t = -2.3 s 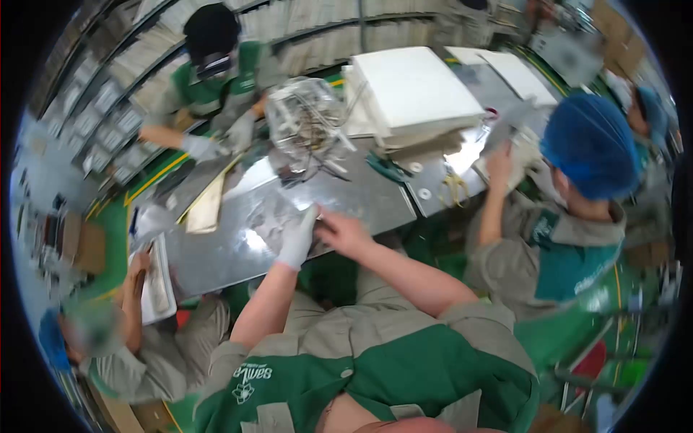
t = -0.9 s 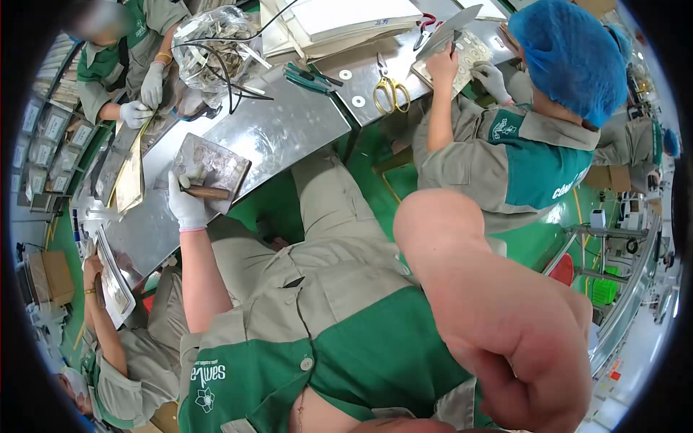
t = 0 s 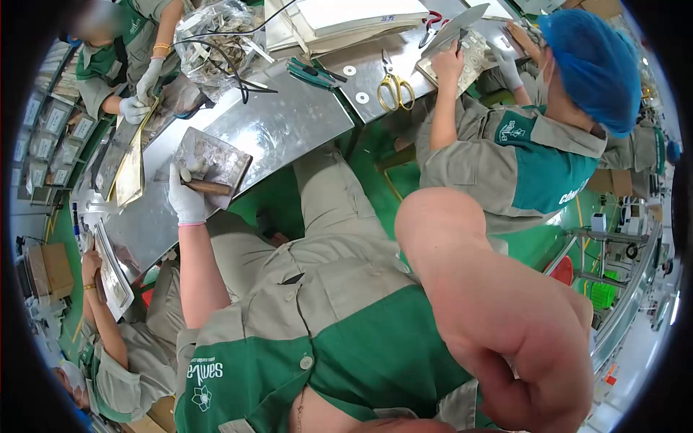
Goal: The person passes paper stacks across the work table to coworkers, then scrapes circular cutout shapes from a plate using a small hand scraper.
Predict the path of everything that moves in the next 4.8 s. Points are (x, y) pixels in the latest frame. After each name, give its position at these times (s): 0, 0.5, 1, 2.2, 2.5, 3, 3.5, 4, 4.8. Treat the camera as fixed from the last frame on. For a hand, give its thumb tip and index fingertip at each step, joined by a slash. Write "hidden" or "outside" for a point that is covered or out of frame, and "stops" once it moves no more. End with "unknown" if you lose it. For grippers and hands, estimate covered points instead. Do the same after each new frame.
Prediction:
gray plate with circular cutouts: (211, 168) (211, 167) (209, 167) (198, 173) (200, 176) (205, 174) (220, 175) stops
wooden-handled scraper: (196, 185) (196, 184) (194, 184) (283, 146) (294, 158) (272, 168) (267, 172) (266, 175) (258, 173)
left hand: (170, 166)/(185, 177) (171, 166)/(185, 177) (172, 165)/(186, 178) (246, 143)/(235, 136) (246, 177)/(232, 166) (232, 178)/(185, 169) (251, 182)/(202, 166) stops
right hand: (516, 387)/(498, 385) (517, 394)/(497, 405) (498, 72)/(405, 106) (290, 169)/(290, 169) (302, 175)/(304, 168) (283, 185)/(287, 174) (280, 183)/(275, 160) (279, 189)/(268, 172) (263, 180)/(255, 166)

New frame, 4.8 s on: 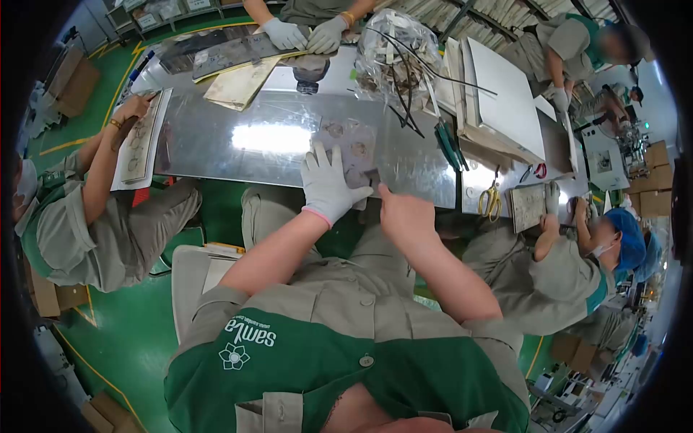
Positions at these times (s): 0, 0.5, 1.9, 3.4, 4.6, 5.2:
wooden-handled scraper: (384, 193) (382, 190) (376, 181) (369, 193) (364, 191) (393, 179)
left hand: (364, 190)/(333, 145) (364, 190)/(333, 146) (366, 187)/(331, 142) (358, 192)/(331, 143) (356, 192)/(332, 144) (358, 174)/(336, 137)
right hand: (386, 201)/(383, 185) (386, 202)/(382, 182) (383, 198)/(377, 182) (382, 214)/(368, 189) (374, 211)/(364, 188) (397, 195)/(395, 174)

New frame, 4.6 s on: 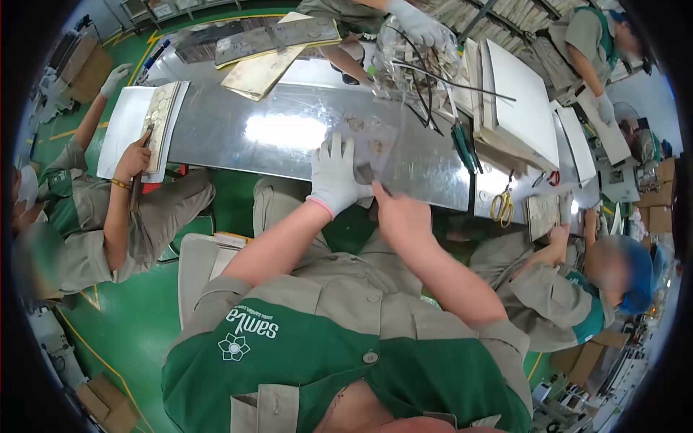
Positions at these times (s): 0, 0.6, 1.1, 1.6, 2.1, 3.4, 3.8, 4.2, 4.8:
wooden-handled scraper: (379, 188) (408, 177) (398, 169) (398, 160) (397, 163) (395, 163) (392, 166) (392, 155) (387, 165)
left hand: (370, 189)/(348, 139) (373, 171)/(353, 132) (386, 176)/(360, 121) (385, 175)/(359, 123) (385, 169)/(356, 121) (386, 163)/(356, 119) (384, 165)/(355, 120) stops
right hand: (388, 209)/(379, 185) (411, 194)/(411, 173) (403, 190)/(398, 170) (400, 184)/(397, 163) (399, 182)/(396, 162) (400, 183)/(395, 160) (397, 180)/(391, 155) (400, 178)/(391, 154) (394, 181)/(386, 159)

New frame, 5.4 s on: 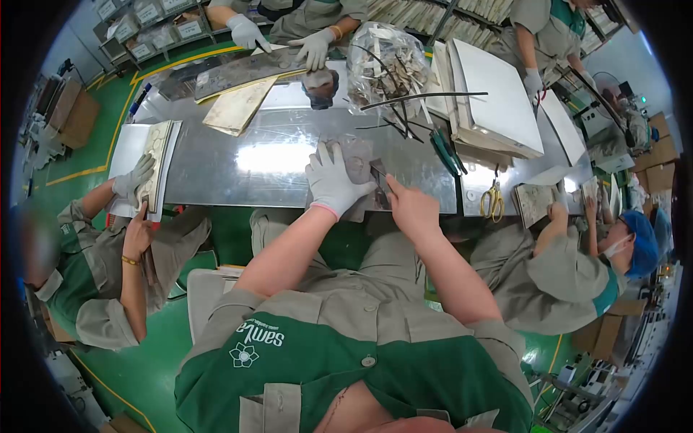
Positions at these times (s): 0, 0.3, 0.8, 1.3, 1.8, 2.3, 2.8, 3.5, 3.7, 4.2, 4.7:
wooden-handled scraper: (390, 181) (386, 179) (383, 178) (384, 177) (383, 176) (383, 175) (382, 171) (382, 164) stops
right hand: (391, 196)/(389, 177) (391, 197)/(386, 176) (390, 193)/(383, 173) (389, 192)/(383, 171) (390, 191)/(384, 171) (390, 189)/(385, 171) stops

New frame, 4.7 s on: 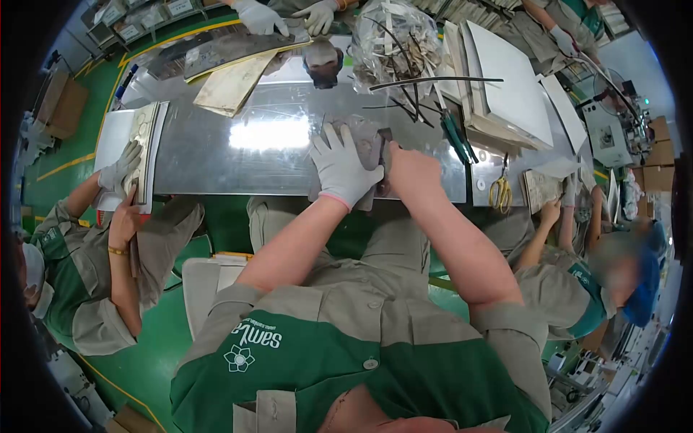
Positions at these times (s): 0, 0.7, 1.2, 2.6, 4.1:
wooden-handled scraper: (394, 148) (395, 159) (396, 154) (408, 168) (390, 172)
right hand: (401, 173)/(396, 153) (401, 172)/(397, 156) (403, 168)/(398, 151) (411, 180)/(406, 166) (397, 187)/(393, 171)

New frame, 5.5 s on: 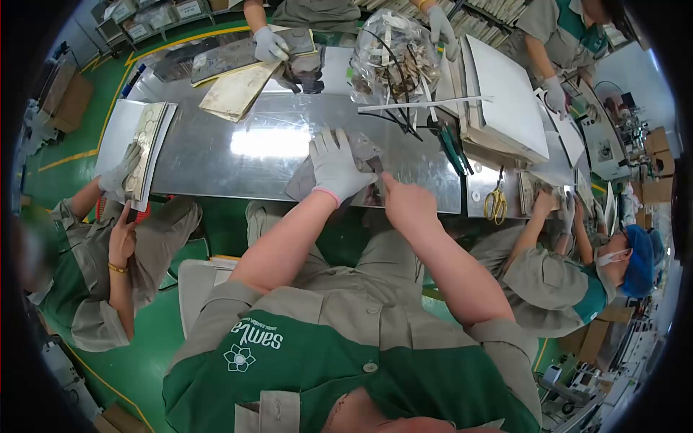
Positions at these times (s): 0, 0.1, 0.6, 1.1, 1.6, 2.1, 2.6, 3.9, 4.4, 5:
wooden-handled scraper: (387, 178) (389, 181) (390, 184) (389, 186) (389, 183) (388, 183) (385, 180) (408, 185) (423, 208) (420, 214)
left hand: (369, 176)/(338, 130) (368, 178)/(338, 131) (370, 173)/(337, 128) (369, 174)/(337, 130) (369, 175)/(338, 130) (369, 176)/(338, 132) (369, 175)/(338, 130) (364, 187)/(346, 135) (372, 195)/(358, 136) (366, 199)/(350, 135)
right hand: (390, 196)/(387, 180) (392, 195)/(388, 180) (393, 195)/(389, 179) (390, 193)/(388, 176) (392, 194)/(389, 178) (389, 194)/(387, 183) (387, 195)/(386, 182) (405, 198)/(405, 179) (420, 221)/(423, 208) (421, 229)/(422, 212)

